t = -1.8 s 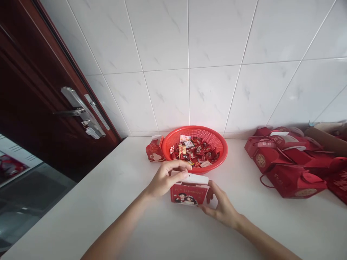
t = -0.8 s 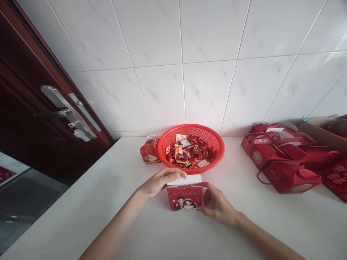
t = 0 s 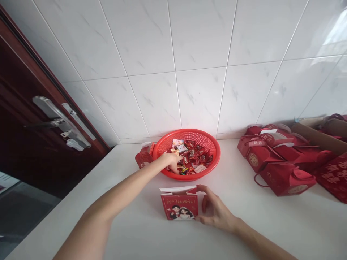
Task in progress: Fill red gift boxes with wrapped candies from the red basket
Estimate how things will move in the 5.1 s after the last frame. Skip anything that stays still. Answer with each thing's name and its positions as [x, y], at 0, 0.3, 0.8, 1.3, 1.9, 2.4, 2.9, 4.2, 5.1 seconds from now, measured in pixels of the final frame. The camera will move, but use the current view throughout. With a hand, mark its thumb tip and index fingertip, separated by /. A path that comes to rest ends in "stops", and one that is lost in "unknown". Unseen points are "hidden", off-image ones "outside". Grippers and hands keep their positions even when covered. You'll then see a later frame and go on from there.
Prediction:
pale pink candy packet: [200, 168] [200, 168] [200, 168] [194, 159] [188, 149] [185, 146] [177, 148] hidden hidden
left hand: [178, 180]/[183, 161] [175, 173]/[185, 160] [182, 152]/[184, 140] [200, 170]/[209, 165] [186, 155]/[192, 150] [183, 152]/[190, 147] [192, 171]/[197, 166] [184, 150]/[182, 148] [191, 145]/[197, 141]
right hand: [196, 219]/[195, 190] [197, 218]/[194, 191] [196, 217]/[194, 191] [197, 217]/[194, 191] [197, 218]/[193, 191] [197, 218]/[194, 190] [197, 217]/[194, 190] [197, 218]/[194, 190] [192, 139]/[193, 146]

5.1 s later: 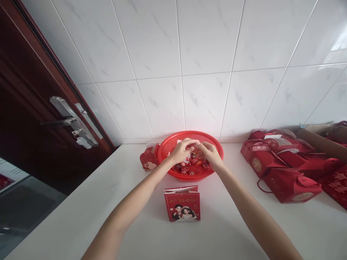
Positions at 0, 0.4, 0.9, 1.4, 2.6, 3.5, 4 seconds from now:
bunch of red wrapped candies: [192, 147] [194, 146] [194, 147] [206, 145] [208, 148] stops
left hand: [194, 147]/[200, 143] [194, 152]/[194, 140] [196, 152]/[194, 144] [191, 167]/[195, 159] [178, 157]/[182, 148] [171, 163]/[177, 156] [169, 160]/[177, 155]
right hand: [196, 141]/[197, 148] [198, 144]/[203, 149] [196, 146]/[201, 150] [204, 144]/[210, 147] [204, 142]/[206, 146] [205, 143]/[206, 146] [207, 143]/[207, 147]

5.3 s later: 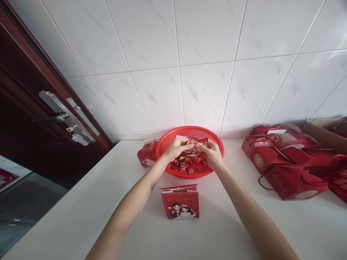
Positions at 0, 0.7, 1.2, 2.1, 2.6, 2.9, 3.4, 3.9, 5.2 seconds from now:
left hand: [196, 146]/[195, 145] [193, 143]/[192, 143] [195, 146]/[196, 143] [195, 149]/[196, 147] [192, 142]/[193, 142] [196, 147]/[196, 144] [182, 168]/[183, 164] [180, 172]/[182, 166] [192, 148]/[192, 140]

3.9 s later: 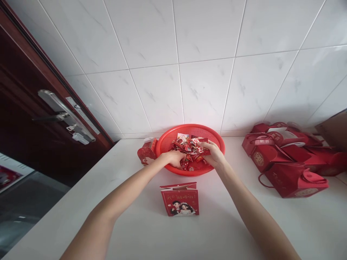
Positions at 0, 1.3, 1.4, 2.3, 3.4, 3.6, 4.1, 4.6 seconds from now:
left hand: [180, 171]/[182, 165] [192, 146]/[191, 139] [192, 146]/[193, 139] [189, 137]/[188, 138] [186, 138]/[185, 140] [185, 137]/[184, 140] [191, 141]/[188, 147] [193, 143]/[188, 148]

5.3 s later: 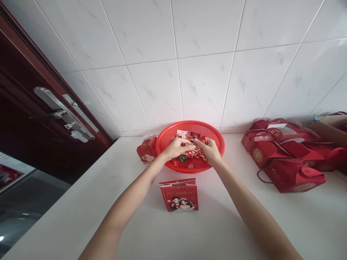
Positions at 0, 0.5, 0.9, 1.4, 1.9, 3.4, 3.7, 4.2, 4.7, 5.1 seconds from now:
bunch of red wrapped candies: [196, 149] [195, 148] [195, 148] [195, 148] [201, 141] [202, 139] [202, 139] [204, 138] [207, 137] [207, 138]
left hand: [197, 148]/[193, 151] [194, 143]/[192, 146] [191, 141]/[191, 144] [192, 142]/[191, 143] [184, 142]/[182, 143] [180, 146]/[183, 144] [182, 145]/[186, 142] [183, 139]/[188, 138] [191, 154]/[192, 148] [182, 136]/[182, 138]
right hand: [193, 138]/[194, 142] [190, 142]/[190, 140] [192, 140]/[189, 140] [192, 139]/[191, 139] [199, 134]/[201, 136] [203, 131]/[204, 135] [203, 131]/[204, 135] [206, 130]/[207, 135] [210, 130]/[210, 133] [210, 132]/[210, 133]

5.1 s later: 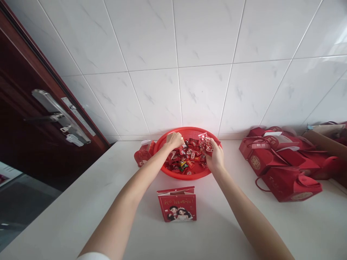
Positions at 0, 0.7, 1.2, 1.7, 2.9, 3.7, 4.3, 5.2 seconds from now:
bunch of red wrapped candies: [206, 144] [206, 144] [205, 144] [206, 144] [196, 151] [189, 150] stops
left hand: [181, 142]/[180, 144] [185, 155]/[194, 151] [184, 159]/[189, 157] [188, 151]/[188, 148] [186, 149]/[187, 141] [182, 147]/[185, 143] [182, 151]/[184, 147] [180, 149]/[181, 146]
right hand: [209, 138]/[209, 140] [209, 138]/[209, 140] [209, 138]/[208, 140] [209, 138]/[209, 140] [197, 144]/[195, 143] [192, 154]/[189, 144] [193, 154]/[189, 149] [194, 146]/[196, 146]

